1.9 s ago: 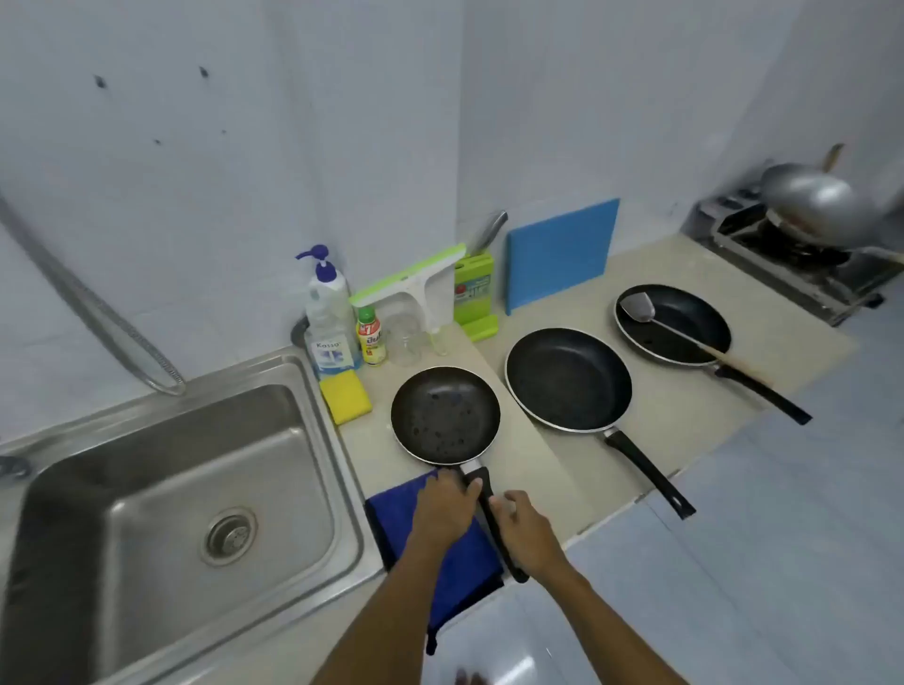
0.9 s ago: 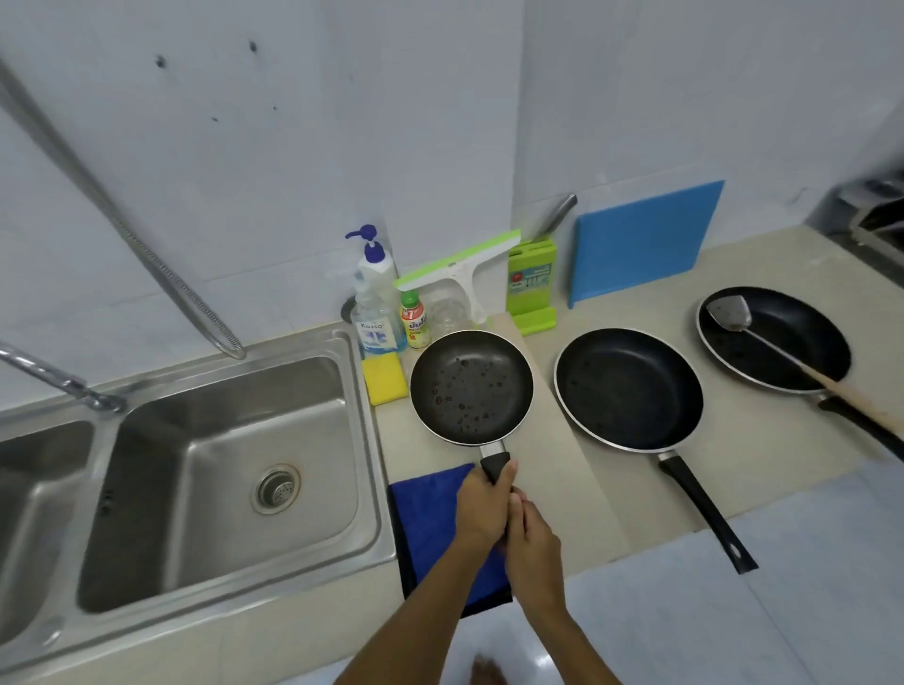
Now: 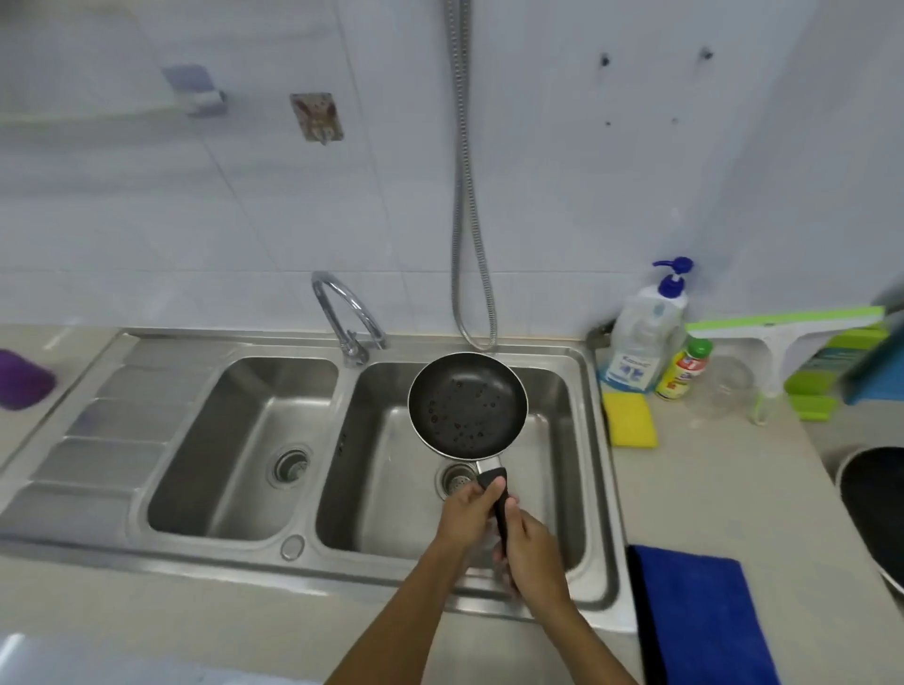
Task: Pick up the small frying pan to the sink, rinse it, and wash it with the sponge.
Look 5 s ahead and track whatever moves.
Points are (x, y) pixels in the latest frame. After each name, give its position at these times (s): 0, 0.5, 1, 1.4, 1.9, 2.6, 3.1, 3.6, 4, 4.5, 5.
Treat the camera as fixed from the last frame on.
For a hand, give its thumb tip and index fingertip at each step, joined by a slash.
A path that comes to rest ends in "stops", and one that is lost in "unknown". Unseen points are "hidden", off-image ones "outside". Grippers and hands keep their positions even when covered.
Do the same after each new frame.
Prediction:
small black frying pan: (468, 405) (412, 405) (420, 404) (413, 407) (412, 406) (414, 400) (441, 410) (456, 416) (458, 417) (439, 414) (426, 398)
yellow sponge: (629, 419) (629, 419) (629, 419) (629, 419) (629, 419) (629, 419) (629, 419) (617, 405) (609, 409) (452, 430) (427, 433)
left hand: (506, 484)/(498, 505) (349, 376)/(343, 355) (347, 362)/(352, 335) (342, 377)/(349, 349) (350, 372)/(349, 332) (415, 455)/(432, 482) (454, 478)/(453, 490) (471, 488)/(463, 505) (473, 490)/(465, 506) (436, 491)/(423, 510) (420, 471)/(414, 491)
right hand: (512, 498)/(491, 535) (441, 479)/(431, 515) (446, 485)/(433, 522) (436, 488)/(425, 527) (437, 488)/(425, 521) (437, 485)/(432, 520) (506, 471)/(514, 484) (607, 416)/(633, 408) (599, 422)/(615, 410) (452, 448)/(448, 431) (434, 435)/(428, 432)

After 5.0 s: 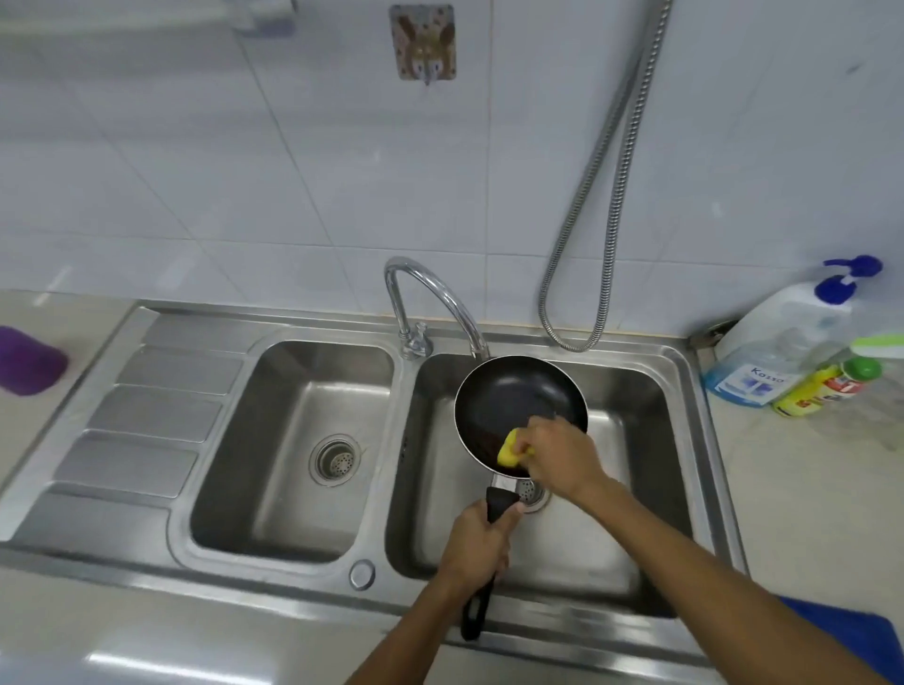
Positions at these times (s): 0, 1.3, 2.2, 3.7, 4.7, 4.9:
small black frying pan: (520, 414) (528, 428) (555, 445) (520, 420) (519, 437) (497, 434)
yellow sponge: (511, 448) (542, 448) (536, 396) (480, 437) (613, 412) (686, 423)
left hand: (520, 505)/(511, 526) (517, 507)/(499, 527) (527, 525)/(506, 529) (497, 526)/(495, 522) (529, 506)/(540, 532) (510, 524)/(504, 540)
right hand: (525, 454)/(516, 450) (555, 449)/(548, 436) (549, 417)/(548, 398) (469, 449)/(477, 436) (602, 419)/(610, 396) (675, 428)/(685, 408)

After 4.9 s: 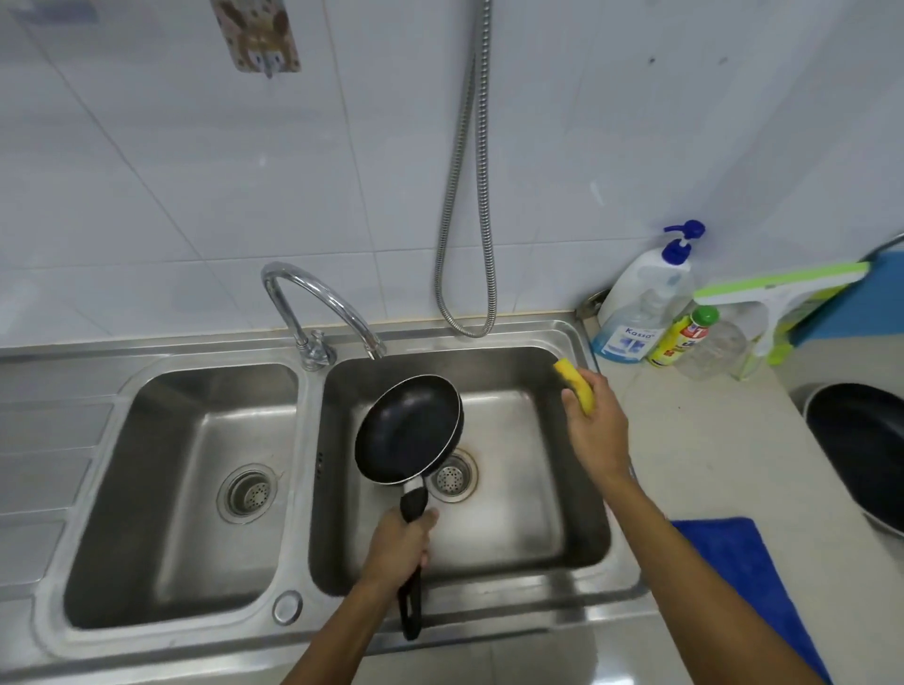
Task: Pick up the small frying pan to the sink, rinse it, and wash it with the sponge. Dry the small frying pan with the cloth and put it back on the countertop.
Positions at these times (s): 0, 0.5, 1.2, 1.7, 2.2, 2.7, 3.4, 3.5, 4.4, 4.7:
small black frying pan: (410, 429) (431, 431) (439, 436) (442, 453) (437, 438) (428, 442) (447, 435) (449, 433) (462, 418) (471, 406)
yellow sponge: (575, 386) (623, 386) (635, 409) stops
blue and grey cloth: (742, 582) (742, 582) (742, 582) (794, 676) (531, 516) (389, 501) (442, 430) (459, 444) (469, 414) (410, 424)
left hand: (434, 515)/(430, 532) (444, 525)/(432, 534) (449, 533)/(439, 539) (456, 552)/(444, 555) (441, 550)/(430, 547) (410, 582)/(407, 569) (422, 566)/(413, 565) (422, 561)/(411, 557) (432, 520)/(413, 518) (439, 516)/(425, 516)
right hand: (568, 392)/(574, 373) (622, 406)/(630, 385) (675, 503)/(705, 476) (691, 598)/(730, 575) (528, 451)/(534, 417) (417, 499)/(403, 495) (423, 437)/(442, 397) (442, 445)/(474, 410) (492, 421)/(484, 382) (412, 436)/(401, 418)

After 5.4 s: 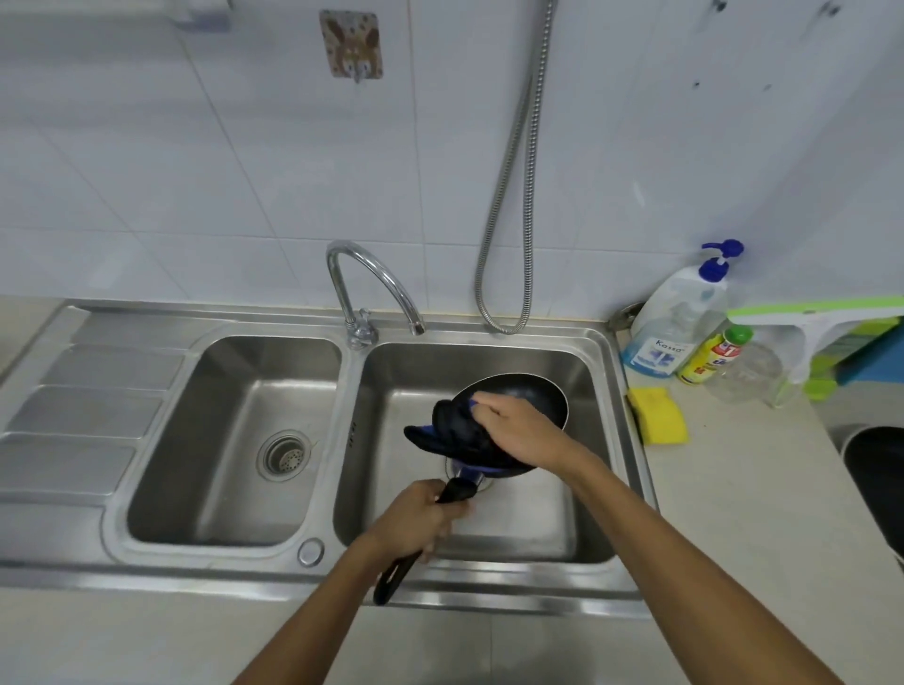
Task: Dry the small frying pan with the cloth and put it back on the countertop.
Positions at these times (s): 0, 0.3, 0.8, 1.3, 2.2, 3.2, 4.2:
small black frying pan: (508, 421) (475, 453) (493, 439) (465, 400) (484, 387) (468, 391) (472, 414)
blue and grey cloth: (459, 431) (512, 400) (538, 395) (572, 362) (515, 383) (508, 372) (465, 392)
left hand: (472, 503)/(456, 514) (457, 493)/(460, 516) (469, 486)/(472, 507) (449, 469)/(458, 491) (484, 510)/(510, 509) (468, 533)/(491, 528) (453, 502)/(433, 515)
right hand: (474, 406)/(479, 425) (581, 330)/(563, 344) (599, 364)/(583, 360) (637, 324)/(620, 320) (437, 375)/(429, 352) (519, 361)/(505, 353) (521, 352)/(521, 383)

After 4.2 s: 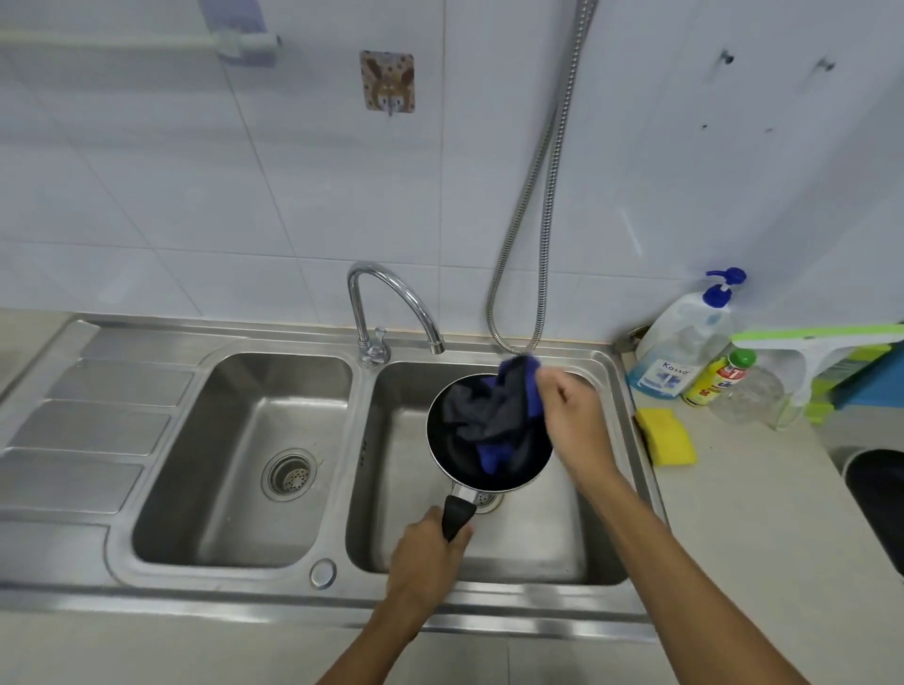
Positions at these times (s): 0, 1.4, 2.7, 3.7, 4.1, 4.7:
small black frying pan: (489, 432) (522, 431) (525, 434) (495, 407) (466, 406) (613, 415)
blue and grey cloth: (494, 410) (518, 497) (750, 607) (763, 628) stops
left hand: (470, 521)/(450, 535) (476, 515)/(449, 526) (550, 521)/(539, 554) (518, 507)/(517, 524) (494, 496)/(501, 515) (682, 516)/(682, 536)
right hand: (542, 371)/(542, 402) (484, 464)/(476, 463) (731, 623)/(741, 588) (582, 508)/(564, 513) (521, 519)/(510, 543) (710, 540)/(687, 592)

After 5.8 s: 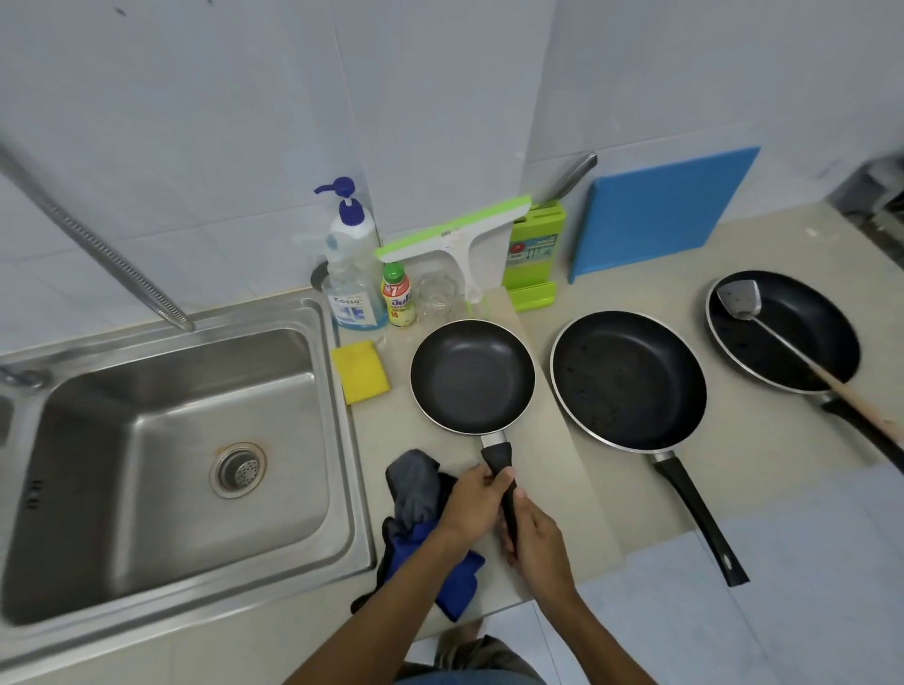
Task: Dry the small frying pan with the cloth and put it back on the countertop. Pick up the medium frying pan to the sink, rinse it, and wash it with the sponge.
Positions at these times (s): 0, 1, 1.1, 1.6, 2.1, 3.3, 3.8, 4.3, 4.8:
medium black frying pan: (627, 381) (627, 381) (627, 381) (627, 381) (631, 378) (646, 375) (232, 447) (128, 449) (139, 436)
left hand: (512, 468)/(507, 490) (503, 467)/(499, 493) (501, 459)/(480, 469) (660, 488)/(625, 447) (699, 476)/(655, 472) (703, 561)/(696, 566) (332, 617)/(315, 639) (196, 579)/(175, 589) (182, 551)/(149, 564)
right hand: (519, 490)/(492, 519) (517, 500)/(506, 525) (531, 495)/(531, 517) (703, 506)/(717, 493) (725, 499)/(711, 530) (693, 603)/(671, 652) outside (180, 589)/(168, 652) (140, 569)/(143, 620)

